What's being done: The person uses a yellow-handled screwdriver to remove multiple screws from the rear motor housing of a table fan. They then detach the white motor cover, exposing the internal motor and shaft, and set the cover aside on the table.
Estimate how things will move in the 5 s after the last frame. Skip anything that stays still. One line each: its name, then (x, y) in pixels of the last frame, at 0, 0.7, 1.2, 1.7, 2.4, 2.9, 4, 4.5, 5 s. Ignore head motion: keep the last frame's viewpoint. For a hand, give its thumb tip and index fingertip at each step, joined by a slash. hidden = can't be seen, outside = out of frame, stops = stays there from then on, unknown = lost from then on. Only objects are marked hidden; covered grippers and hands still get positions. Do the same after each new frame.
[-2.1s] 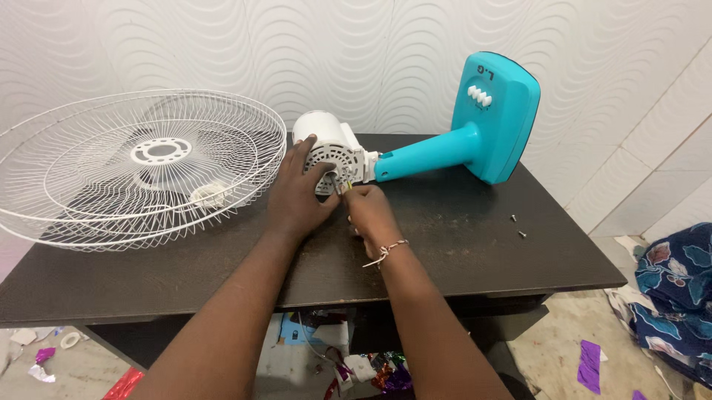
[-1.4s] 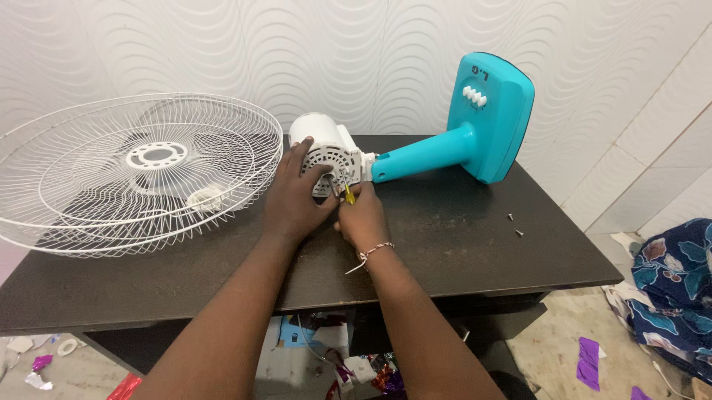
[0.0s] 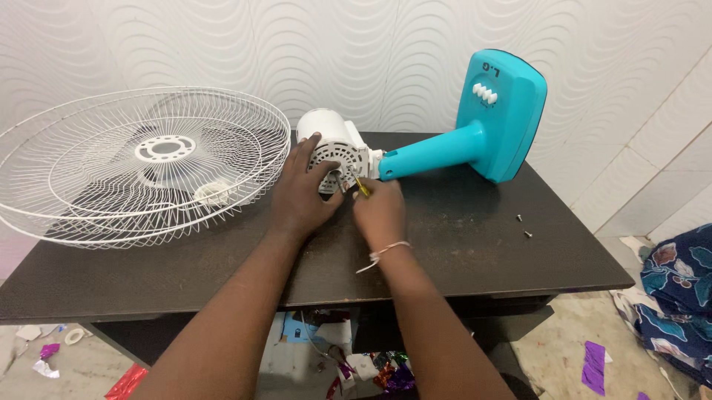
right hand: (358, 192)/(360, 179) (354, 194)/(358, 183) (353, 190)/(346, 191) (363, 194)/(359, 176) (355, 199)/(358, 178) (353, 199)/(353, 188) (363, 198)/(369, 187) (361, 194)/(359, 196) (359, 196)/(361, 189)

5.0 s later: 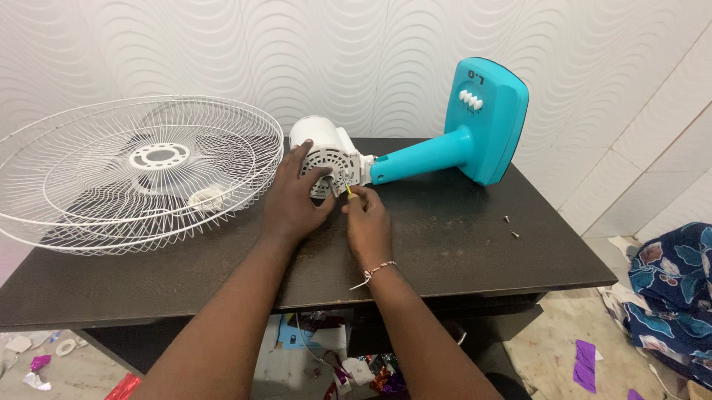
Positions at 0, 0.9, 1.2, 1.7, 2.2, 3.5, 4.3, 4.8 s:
left hand: (333, 197)/(327, 172) (333, 198)/(330, 171) (337, 200)/(324, 156) (334, 197)/(329, 150) (336, 201)/(329, 162) (331, 194)/(328, 172) stops
right hand: (352, 199)/(354, 192) (350, 202)/(350, 195) (361, 200)/(346, 203) (362, 195)/(346, 199) (361, 194)/(347, 194) (345, 199)/(360, 180) (345, 195)/(344, 188) (348, 184)/(348, 178)

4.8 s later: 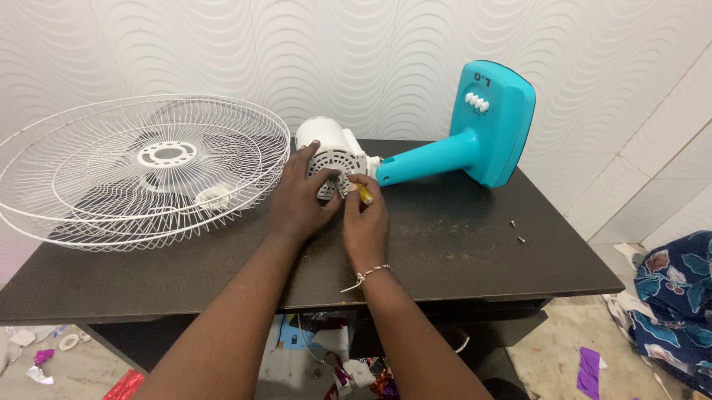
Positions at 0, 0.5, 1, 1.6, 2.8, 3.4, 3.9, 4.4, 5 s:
right hand: (354, 186)/(353, 180) (353, 187)/(359, 185) (345, 200)/(351, 185) (348, 188)/(350, 182) (352, 186)/(357, 182) (357, 191)/(363, 188) (349, 191)/(351, 185) (351, 201)/(349, 186) (356, 196)/(356, 192)

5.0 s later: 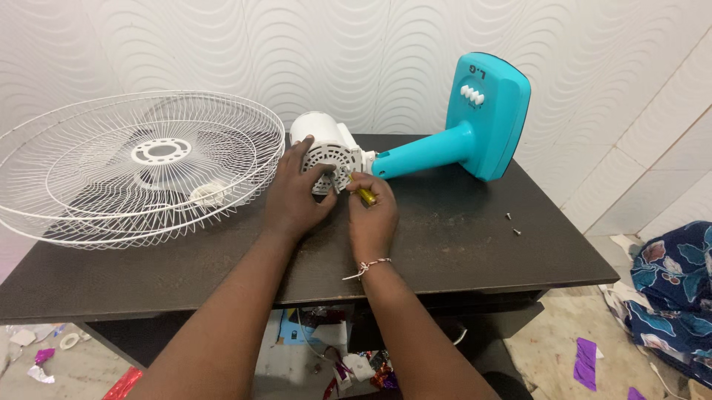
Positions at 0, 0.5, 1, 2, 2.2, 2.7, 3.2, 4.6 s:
yellow-handled screwdriver: (364, 192) (366, 191) (371, 182) (385, 189) (385, 189) (385, 191) (386, 192) (398, 191)
left hand: (332, 193)/(330, 168) (333, 194)/(329, 170) (334, 195)/(331, 169) (343, 177)/(341, 171) (343, 170)/(342, 167) (343, 164)/(342, 167) (346, 162)/(345, 166) (377, 193)/(379, 183)
right hand: (352, 192)/(352, 188) (354, 190)/(356, 187) (362, 180)/(368, 176) (384, 182)/(390, 183) (383, 183)/(388, 183) (382, 184)/(387, 184) (381, 184)/(384, 184) (387, 181)/(393, 186)

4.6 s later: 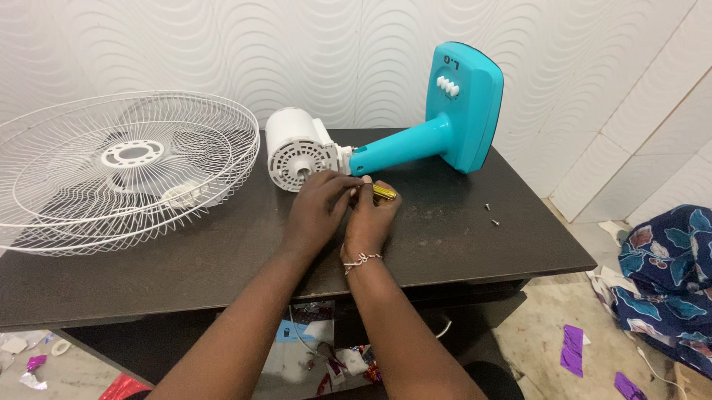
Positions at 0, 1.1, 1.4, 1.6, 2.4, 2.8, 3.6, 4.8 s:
left hand: (354, 191)/(356, 181) (356, 202)/(356, 189) (356, 200)/(359, 183) (351, 196)/(359, 181) (350, 197)/(359, 188) (349, 198)/(359, 189) (350, 198)/(359, 191) (326, 209)/(330, 188)
right hand: (365, 179)/(373, 183) (362, 191)/(351, 190) (362, 191)/(356, 189) (371, 187)/(370, 185) (475, 197)/(479, 196) (482, 200)/(485, 198) (534, 195)/(529, 192) (378, 204)/(382, 195)

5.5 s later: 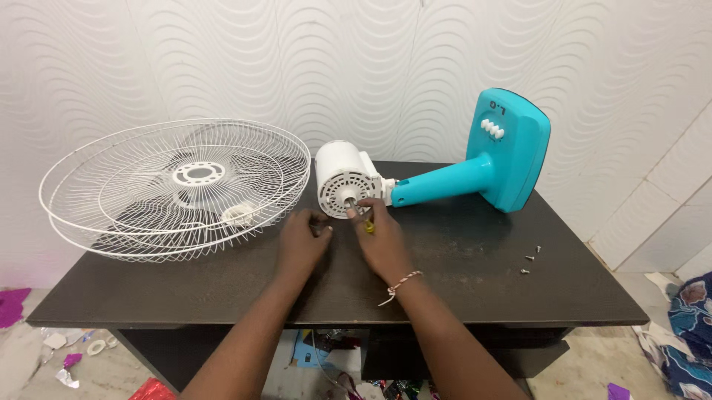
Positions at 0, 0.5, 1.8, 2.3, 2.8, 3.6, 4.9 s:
yellow-handled screwdriver: (369, 226) (361, 230) (365, 215) (357, 213) (348, 216) (338, 221) hidden
left hand: (329, 231)/(319, 220) (343, 220)/(316, 191) (354, 205)/(327, 167) (349, 204)/(321, 167) (345, 206)/(321, 169) (346, 200)/(322, 168) (345, 199)/(324, 168)
right hand: (350, 215)/(363, 208) (352, 213)/(360, 205) (365, 232)/(375, 219) (351, 222)/(362, 208) (345, 229)/(353, 210) (342, 227)/(334, 209) (351, 216)/(336, 198)

